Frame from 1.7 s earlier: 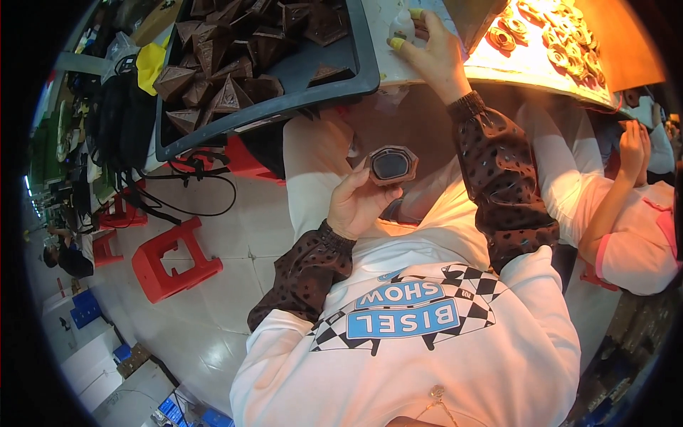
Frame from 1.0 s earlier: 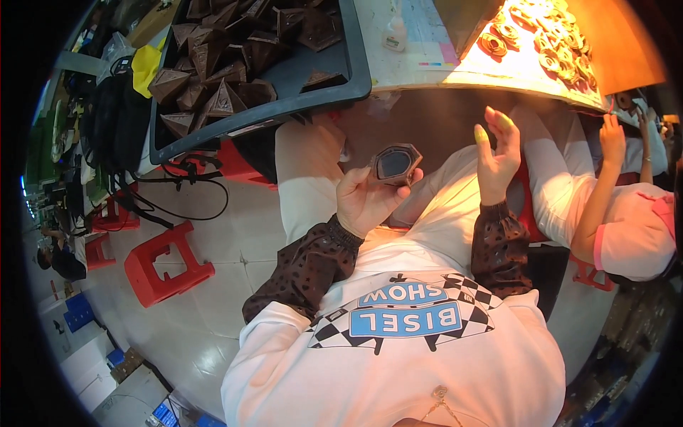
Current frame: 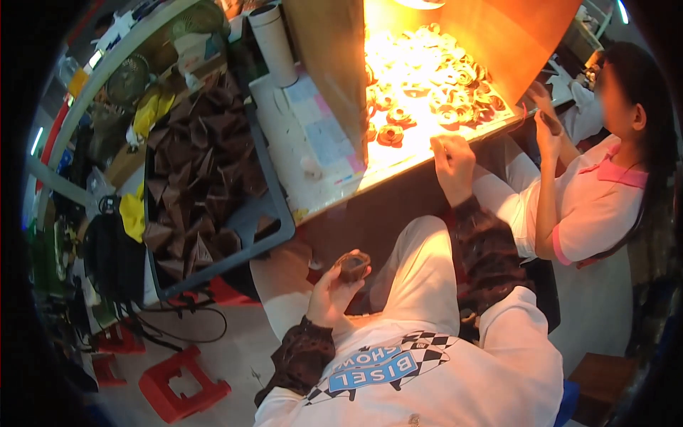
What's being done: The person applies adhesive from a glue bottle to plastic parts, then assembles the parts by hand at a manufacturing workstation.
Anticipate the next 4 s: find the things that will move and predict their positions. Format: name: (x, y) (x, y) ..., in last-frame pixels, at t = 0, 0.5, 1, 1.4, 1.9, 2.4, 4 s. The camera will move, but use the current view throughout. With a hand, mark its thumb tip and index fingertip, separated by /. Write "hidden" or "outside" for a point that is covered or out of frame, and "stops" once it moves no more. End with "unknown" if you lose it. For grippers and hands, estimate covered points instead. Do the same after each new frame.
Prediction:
cream plastic ring insert: hidden hidden hidden hidden (445, 97) (365, 277) (359, 279)
left hand: (337, 268)/(354, 253) (330, 274)/(341, 254) (333, 276)/(345, 253) (332, 281)/(342, 256) (314, 267)/(344, 249) (340, 280)/(356, 257) (345, 284)/(358, 262)
right hand: (435, 140)/(436, 142) (410, 75)/(410, 74) (408, 93)/(409, 83) (416, 109)/(417, 109) (436, 94)/(435, 88) (386, 294)/(376, 287) (380, 294)/(374, 288)

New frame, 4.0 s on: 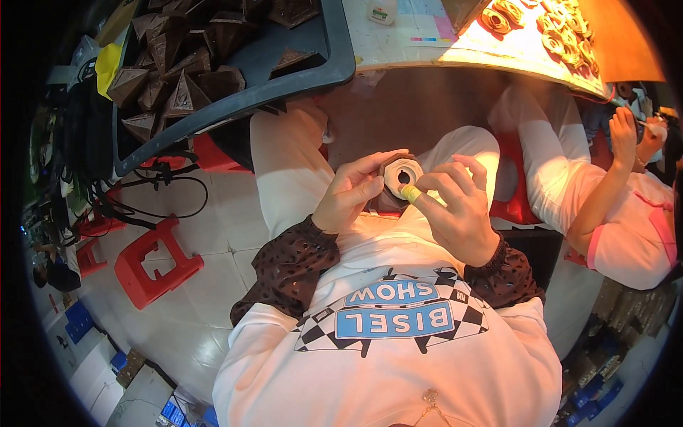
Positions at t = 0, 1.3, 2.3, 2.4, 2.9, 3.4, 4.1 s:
brown faceted plastic cone: (399, 176) (394, 173) (389, 154) (379, 150) (371, 140) (372, 147) (365, 149)
cream plastic ring insert: (403, 176) (390, 182) hidden hidden hidden hidden hidden
left hand: (384, 178)/(404, 152) (390, 166)/(401, 154) (396, 158)/(395, 148) (387, 154)/(383, 145) (378, 140)/(372, 135) (373, 146)/(368, 141) (374, 149)/(369, 150)
right hand: (423, 206)/(420, 196) (401, 177)/(411, 172) (386, 160)/(394, 166) (379, 155)/(387, 160) (365, 157)/(372, 153) (361, 159)/(363, 151) (364, 150)/(369, 154)

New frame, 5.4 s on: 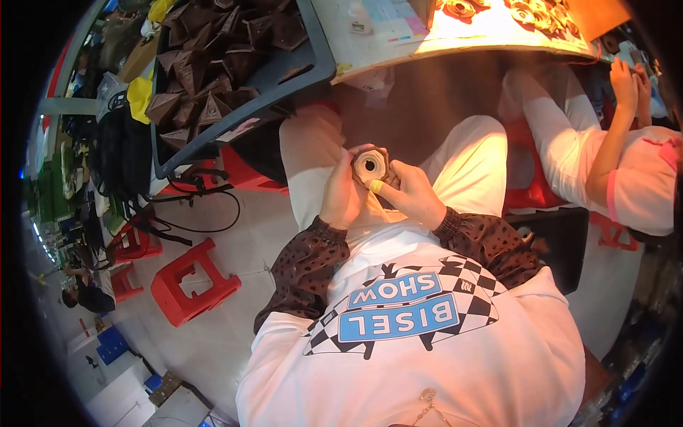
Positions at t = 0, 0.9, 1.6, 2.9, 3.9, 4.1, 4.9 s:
white glue bottle with thin nozzle: (359, 19) (359, 19) (359, 19) (398, 45) (471, 157) (467, 155) (449, 156)
brown faceted plastic cone: (371, 168) (372, 185) (531, 241) hidden hidden hidden hidden
cream plastic ring insert: (370, 165) (370, 184) (534, 240) hidden hidden hidden hidden
brown faceted plastic cone: hidden hidden hidden (228, 30) (393, 162) (395, 164) (399, 180)
left hand: (344, 149)/(371, 147) (382, 177)/(383, 160) (385, 117)/(393, 87) (196, 43)/(220, 21) (358, 153)/(393, 150) (359, 157)/(393, 150) (368, 166)/(402, 157)
right hand: (374, 183)/(385, 181) (382, 195)/(384, 196) (529, 241)/(522, 243) (389, 52)/(396, 38) (479, 157)/(479, 150) (475, 156)/(475, 150) (463, 155)/(462, 156)

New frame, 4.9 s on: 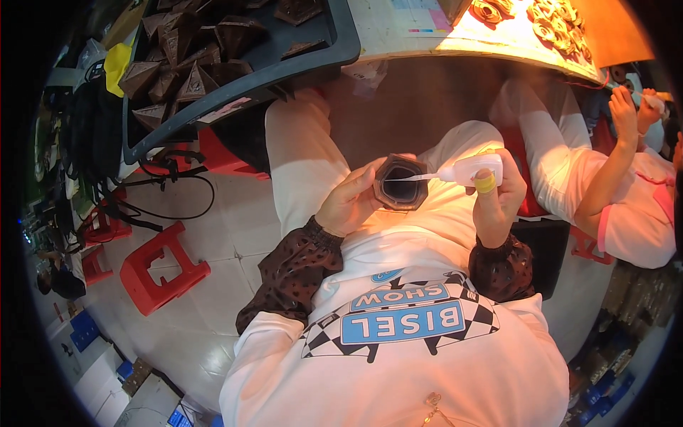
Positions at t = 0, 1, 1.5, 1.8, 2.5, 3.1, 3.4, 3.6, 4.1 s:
white glue bottle with thin nozzle: (472, 171) (471, 160) (481, 164) (495, 164) (478, 169) (475, 167) (475, 164) stops
brown faceted plastic cone: (401, 183) (398, 163) (414, 180) (408, 188) stops
left hand: (371, 166)/(404, 157) (364, 144)/(402, 138) (390, 191)/(408, 158) (375, 200)/(406, 158) (374, 195)/(403, 155) (374, 195)/(403, 156) (374, 195)/(404, 157) (374, 198)/(403, 158) (381, 200)/(402, 160)
right hand: (479, 168)/(474, 167) (467, 148)/(451, 158) (479, 150)/(460, 163) (499, 159)/(476, 160) (478, 164)/(469, 167) (472, 164)/(466, 161) stops

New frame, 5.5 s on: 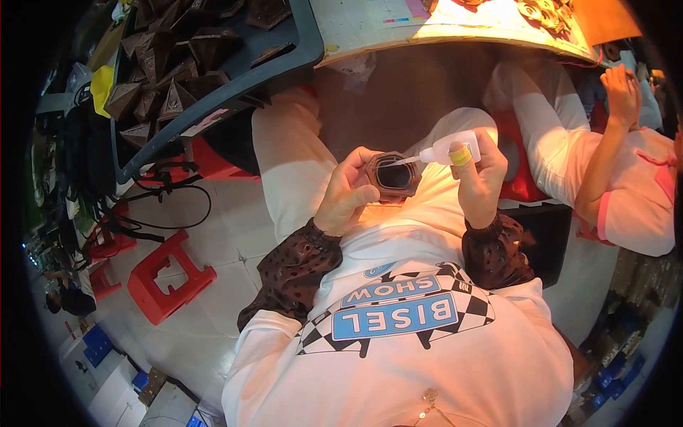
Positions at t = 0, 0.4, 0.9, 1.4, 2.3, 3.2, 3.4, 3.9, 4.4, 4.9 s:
brown faceted plastic cone: (393, 175) (392, 175) (393, 173) (394, 173) (393, 171) (390, 168) (389, 168) (389, 167) (388, 166) (384, 164)
left hand: (377, 191)/(387, 159) (382, 188)/(385, 160) (384, 187)/(386, 160) (391, 189)/(385, 161) (393, 183)/(383, 161) (392, 184)/(381, 161) (393, 184)/(380, 161) (394, 186)/(379, 159) (396, 190)/(375, 157) (398, 192)/(373, 155)

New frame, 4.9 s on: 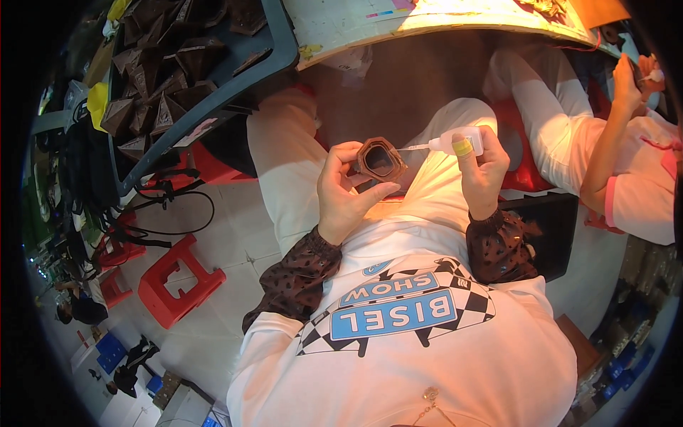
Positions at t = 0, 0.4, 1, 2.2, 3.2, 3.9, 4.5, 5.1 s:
white glue bottle with thin nozzle: (457, 142) (456, 143) (457, 144) (467, 150) (465, 149) (472, 138) (467, 133) (432, 106)
left hand: (394, 188)/(367, 153) (395, 189)/(369, 150) (394, 185)/(367, 149) (391, 188)/(368, 155) (395, 192)/(369, 161) (393, 194)/(364, 152) (336, 184)/(372, 140) (323, 168)/(360, 141)
right hand: (455, 137)/(458, 140) (453, 138)/(456, 140) (451, 141)/(457, 141) (464, 147)/(466, 149) (461, 146)/(462, 147) (482, 130)/(473, 135) (485, 125)/(469, 123) (437, 111)/(420, 88)

